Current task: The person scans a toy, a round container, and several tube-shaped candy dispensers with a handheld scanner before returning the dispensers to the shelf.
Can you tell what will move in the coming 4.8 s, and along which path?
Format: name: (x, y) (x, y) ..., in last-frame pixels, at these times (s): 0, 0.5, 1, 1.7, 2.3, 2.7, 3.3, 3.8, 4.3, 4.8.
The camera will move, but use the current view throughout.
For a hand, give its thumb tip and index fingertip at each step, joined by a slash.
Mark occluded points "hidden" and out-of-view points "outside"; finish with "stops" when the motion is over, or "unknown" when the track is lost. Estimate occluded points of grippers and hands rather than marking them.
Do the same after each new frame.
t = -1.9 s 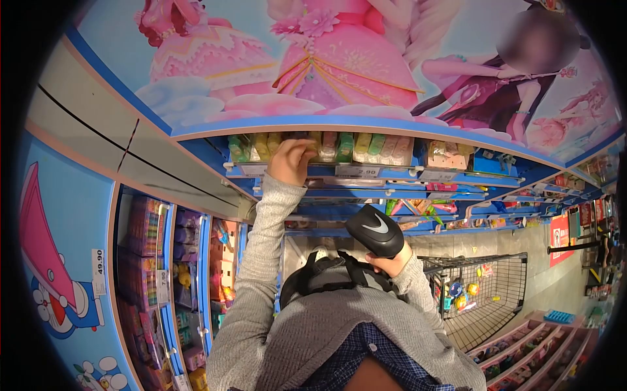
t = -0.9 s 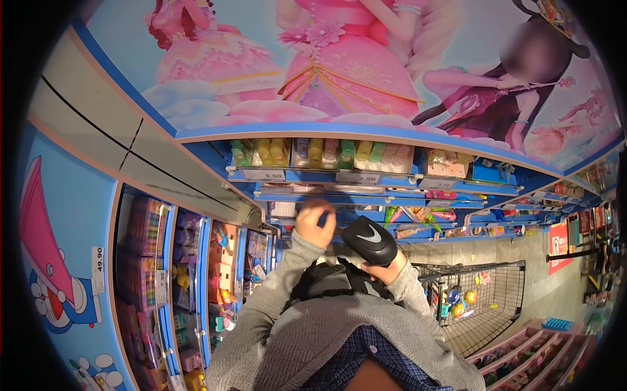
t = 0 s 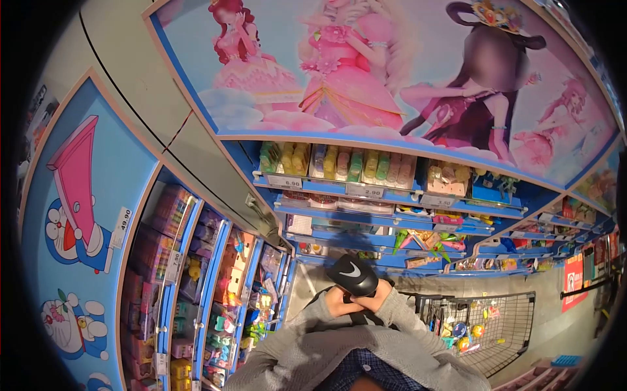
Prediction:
black handheld barcode scanner: (354, 276) (357, 323) (399, 376) outside outside outside (438, 390) (468, 366) stops
black wire shopping cart: (475, 327) (475, 327) (475, 327) (471, 344) (457, 345) (437, 349) (425, 350) (434, 339) (442, 338) (427, 333)
left hand: (363, 309)/(367, 288) (343, 345)/(348, 332) (353, 379)/(361, 373) (420, 383)/(416, 387) (404, 369)/(403, 371) (371, 366)/(367, 372) (343, 364)/(337, 366) (329, 357)/(314, 351) (340, 364)/(322, 358) (420, 330)/(419, 323)
right hand: (354, 301)/(353, 286) (347, 342)/(350, 339) (382, 387)/(385, 387) outside outside outside outside (460, 376)/(461, 374) (467, 373)/(466, 370) (467, 370)/(466, 369)

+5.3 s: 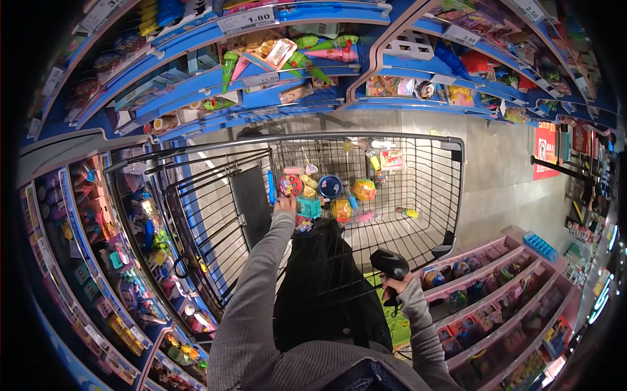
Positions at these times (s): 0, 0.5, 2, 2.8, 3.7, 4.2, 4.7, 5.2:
black handheld barcode scanner: (390, 264) (389, 264) (386, 264) (390, 264) (400, 252) (435, 230) (464, 211) (467, 203)
black wire shopping cart: (318, 205) (318, 205) (318, 205) (318, 205) (318, 205) (318, 205) (377, 180) (384, 179)
round pink tin: hidden hidden (298, 225) (308, 227) (315, 247) (319, 350) (320, 365) (287, 384)
round pink tin: (290, 186) (290, 186) (303, 230) hidden hidden (327, 319) (324, 335) (290, 358)
round blue tin: (303, 224) (303, 224) hidden hidden hidden (344, 313) (338, 329) (302, 353)
left hand: (291, 205)/(291, 195) (295, 208)/(287, 202) (302, 223)/(300, 212) (304, 232)/(301, 217) (306, 240)/(301, 232) (304, 331)/(310, 302) (299, 348)/(313, 312) (269, 371)/(273, 336)
right hand: (385, 282)/(384, 275) (383, 279)/(382, 275) (382, 280)/(380, 274) (383, 281)/(382, 276) (396, 268)/(393, 261) (431, 245)/(428, 239) (456, 223)/(453, 222) (460, 213)/(456, 215)

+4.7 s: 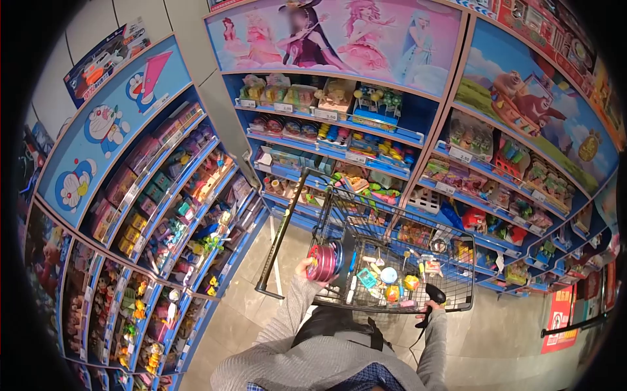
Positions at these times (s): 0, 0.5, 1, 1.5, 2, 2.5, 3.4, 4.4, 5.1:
black handheld barcode scanner: (435, 294) (440, 295) (441, 302) (290, 276) (267, 263) (281, 270) (333, 294) (276, 150) (252, 132)
black wire shopping cart: (382, 259) (386, 262) (379, 262) (328, 257) (315, 266) (330, 262) (373, 259) (363, 213) (363, 213)
round pink tin: (316, 263) (293, 257) (233, 251) (174, 231) (166, 235) (173, 228) (209, 193) (241, 130) (245, 135)
round pink tin: (325, 262) (303, 255) (242, 249) (181, 231) (173, 234) (180, 228) (215, 195) hidden (242, 139)
round blue tin: (335, 260) (313, 253) (252, 245) (188, 230) (179, 234) (186, 227) (221, 195) (251, 130) (238, 143)
left hand: (309, 259)/(327, 253) (285, 254)/(303, 246) (227, 250)/(239, 239) (169, 229)/(180, 224) (161, 231)/(174, 227) (168, 224)/(180, 221) (204, 187)/(217, 188) (240, 125)/(251, 124) (250, 135)/(255, 139)
right hand: (428, 302)/(426, 305) (433, 302)/(431, 305) (430, 306)/(435, 310) (272, 284)/(286, 280) (263, 276)/(273, 270) (274, 280)/(287, 276) (328, 310)/(343, 302) (262, 160)/(269, 157) (249, 133)/(254, 125)

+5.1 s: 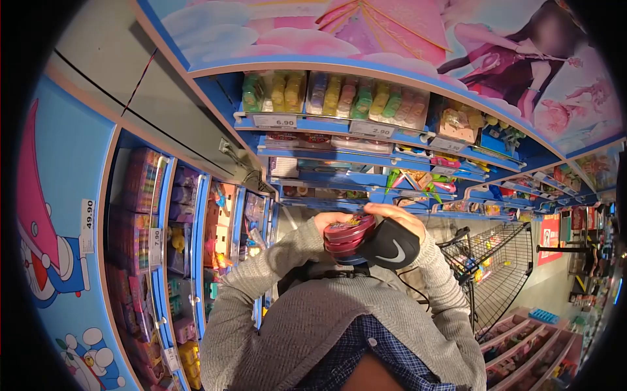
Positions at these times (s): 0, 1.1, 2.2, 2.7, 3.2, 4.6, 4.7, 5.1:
black handheld barcode scanner: (393, 244) (419, 182) (439, 190) (409, 198) (406, 206) (421, 196) (415, 197) (410, 196)
round pink tin: (348, 230) (354, 176) (365, 201) hidden hidden (377, 213) (376, 213) (378, 218)
round pink tin: (349, 242) (357, 184) (368, 208) (374, 220) (372, 219) (399, 210) (397, 210) hidden
round blue tin: (351, 257) (366, 202) (403, 201) hidden hidden hidden hidden hidden
left hand: (345, 216)/(361, 222) (353, 205)/(350, 182) (353, 193)/(364, 190) (372, 208)/(373, 194) (375, 235)/(370, 195) (366, 206)/(372, 194) (369, 206)/(372, 195) (380, 215)/(379, 195)
right hand: (379, 241)/(383, 221) (402, 204)/(407, 190) (414, 208)/(426, 187) (396, 224)/(399, 198) (401, 229)/(405, 209) (402, 214)/(411, 196) (400, 216)/(406, 200) (395, 217)/(398, 200)

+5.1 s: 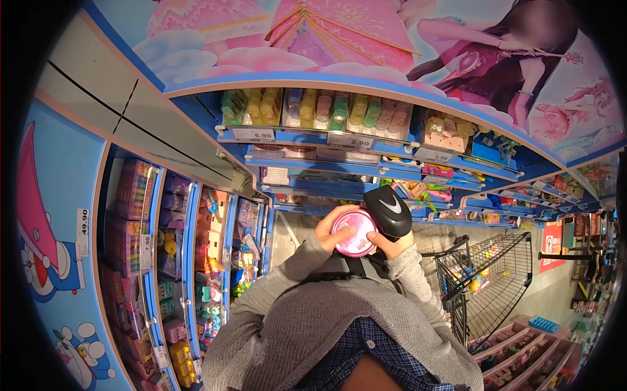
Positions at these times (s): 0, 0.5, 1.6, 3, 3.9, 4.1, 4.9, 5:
black handheld barcode scanner: (388, 211) (374, 233) (398, 207) (379, 224) stops
round pink tin: (354, 233) (341, 223) (364, 259) hidden hidden hidden hidden hidden
round pink tin: hidden hidden (378, 238) (350, 268) (333, 238) (327, 229) (311, 218) (308, 216)
left hand: (355, 230)/(356, 208) (358, 247)/(352, 208) (362, 246)/(367, 217) (353, 261)/(358, 242) (318, 241)/(339, 214) (311, 233)/(331, 203) (294, 223)/(307, 189) (292, 220)/(305, 189)
right hand: (370, 233)/(375, 214) (372, 255)/(372, 234) (392, 237)/(378, 219) (374, 267)/(365, 226) (372, 264)/(365, 221) (372, 264)/(366, 223) stops

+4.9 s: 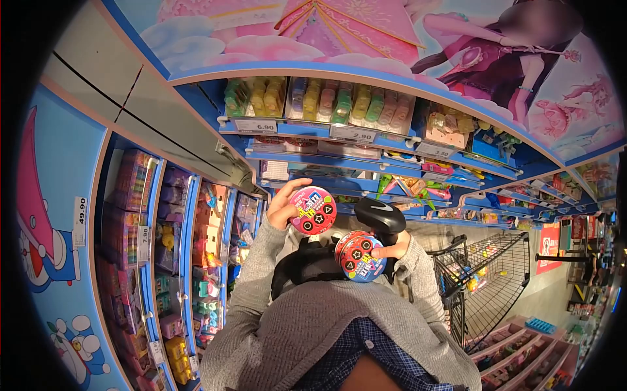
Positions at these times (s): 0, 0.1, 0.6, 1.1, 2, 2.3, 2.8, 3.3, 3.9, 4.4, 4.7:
round pink tin: (312, 210) (309, 208) (298, 183) (274, 147) (272, 146) (273, 146) hidden hidden hidden hidden hidden
left hand: (295, 215)/(309, 181) (293, 212)/(306, 182) (288, 186)/(283, 168) (261, 140)/(261, 132) (262, 140)/(260, 133) (268, 141)/(259, 131) (275, 139)/(256, 131) (277, 139)/(257, 136) (279, 138)/(262, 127) (277, 137)/(262, 131) (277, 132)/(261, 123)
right hand: (373, 257)/(367, 219) (373, 257)/(367, 220) (372, 258)/(369, 222) (377, 260)/(375, 228) stops

